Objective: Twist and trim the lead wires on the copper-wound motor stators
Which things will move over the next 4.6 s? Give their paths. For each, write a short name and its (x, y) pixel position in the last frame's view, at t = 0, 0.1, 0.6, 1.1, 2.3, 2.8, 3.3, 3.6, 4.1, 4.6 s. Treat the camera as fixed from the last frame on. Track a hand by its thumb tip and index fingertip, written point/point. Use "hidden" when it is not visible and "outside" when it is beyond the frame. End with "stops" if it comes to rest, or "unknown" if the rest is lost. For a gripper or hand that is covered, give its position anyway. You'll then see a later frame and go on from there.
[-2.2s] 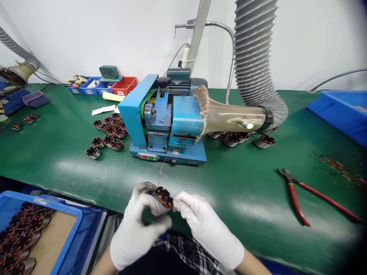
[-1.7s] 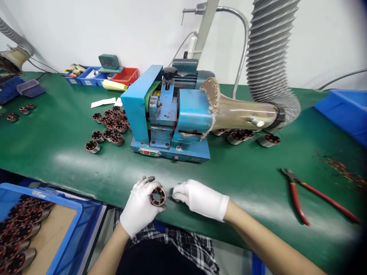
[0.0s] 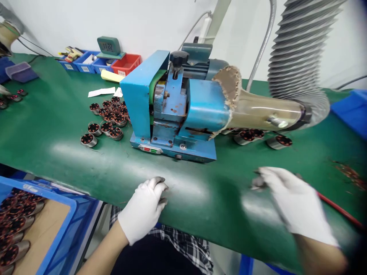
copper-wound motor stator: (160, 194) (159, 195) (172, 197) (177, 203) hidden (176, 194) (172, 194) (170, 194) (168, 193) (344, 162)
red-handled cutting pliers: (318, 196) (312, 197) (286, 198) (199, 237) (206, 232) (193, 229) (183, 225) (184, 222) (226, 204) (307, 192)
left hand: (161, 198)/(168, 189) (165, 200)/(170, 191) (171, 202)/(173, 198) (177, 212)/(178, 210) (172, 227)/(182, 202) (166, 201)/(170, 202) (168, 200)/(170, 204) (166, 201)/(169, 204) (139, 196)/(144, 180) (204, 204)/(213, 189)

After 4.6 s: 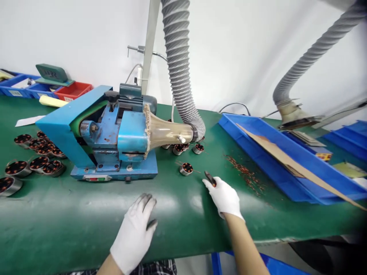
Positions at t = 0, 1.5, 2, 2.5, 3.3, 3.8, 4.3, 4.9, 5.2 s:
copper-wound motor stator: (8, 186) outside (96, 207) (117, 212) (113, 215) (115, 213) (113, 214) (114, 214) (119, 212)
left hand: (152, 218)/(157, 200) (15, 198)/outside (95, 216)/(98, 206) (106, 223)/(115, 210) (96, 204)/(99, 188) (120, 221)/(116, 199) (118, 223)/(111, 193) (118, 223)/(114, 205) (156, 245)/(145, 200)

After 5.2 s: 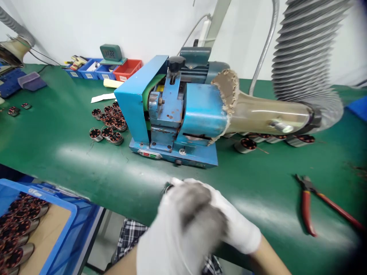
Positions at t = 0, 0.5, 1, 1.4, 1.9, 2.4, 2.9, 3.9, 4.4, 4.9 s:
copper-wound motor stator: (170, 194) (179, 195) (178, 192) (173, 195) (175, 219) (180, 218) (177, 220) (157, 191) (166, 199) (165, 201)
left hand: (234, 259)/(220, 199) (179, 199)/(189, 189) (182, 198)/(185, 200) (175, 208)/(176, 184) (178, 221)/(180, 199) (174, 217)/(183, 196) (173, 220)/(185, 209) (164, 201)/(160, 183) (158, 208)/(157, 177) (169, 215)/(165, 181)

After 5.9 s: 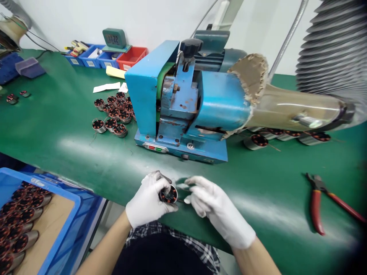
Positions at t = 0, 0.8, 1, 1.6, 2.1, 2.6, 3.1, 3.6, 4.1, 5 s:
copper-wound motor stator: (169, 194) (168, 202) (169, 204) (174, 212) (179, 209) (178, 212) (172, 204) (166, 197) (167, 198) (167, 202)
left hand: (174, 208)/(169, 196) (174, 223)/(175, 192) (174, 226)/(176, 196) (177, 235)/(187, 234) (174, 221)/(178, 210) (175, 218)/(182, 194) (168, 200)/(178, 193) (165, 208)/(171, 184) (171, 209)/(173, 190) (171, 219)/(173, 192)
right hand: (190, 187)/(184, 186) (186, 206)/(176, 199) (183, 216)/(180, 205) (195, 214)/(198, 230) (199, 211)/(208, 227) (196, 209)/(205, 222) (182, 199)/(187, 212) (198, 188)/(191, 191) (184, 203)/(179, 206) (185, 203)/(178, 206)

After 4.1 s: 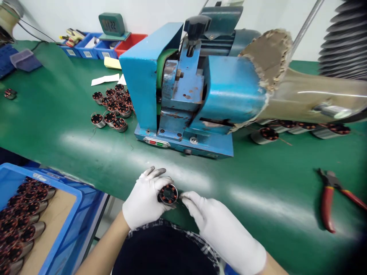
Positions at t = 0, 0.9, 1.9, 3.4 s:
copper-wound motor stator: (168, 194) (168, 198) (175, 212) hidden
left hand: (173, 204)/(175, 186) (172, 214)/(174, 188) (174, 221)/(182, 210) (207, 261)/(194, 197)
right hand: (186, 199)/(181, 201) (187, 199)/(180, 201) (191, 205)/(199, 219) unknown

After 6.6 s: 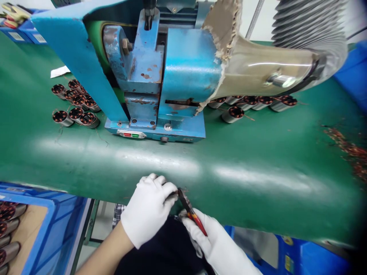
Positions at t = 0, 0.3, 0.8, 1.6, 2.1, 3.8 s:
red-handled cutting pliers: (191, 214) (193, 211) (196, 212) (181, 207) (188, 202) (306, 164)
copper-wound motor stator: (170, 196) (157, 183) hidden hidden hidden hidden
left hand: (174, 195)/(176, 196) (162, 183)/(153, 160) (162, 213)/(181, 193) (162, 187)/(166, 185) (154, 181)/(159, 178) unknown
right hand: (184, 221)/(182, 216) (184, 215)/(182, 218) (190, 215)/(181, 214) (174, 213)/(175, 219) (178, 205)/(176, 211) (231, 114)/(224, 115)

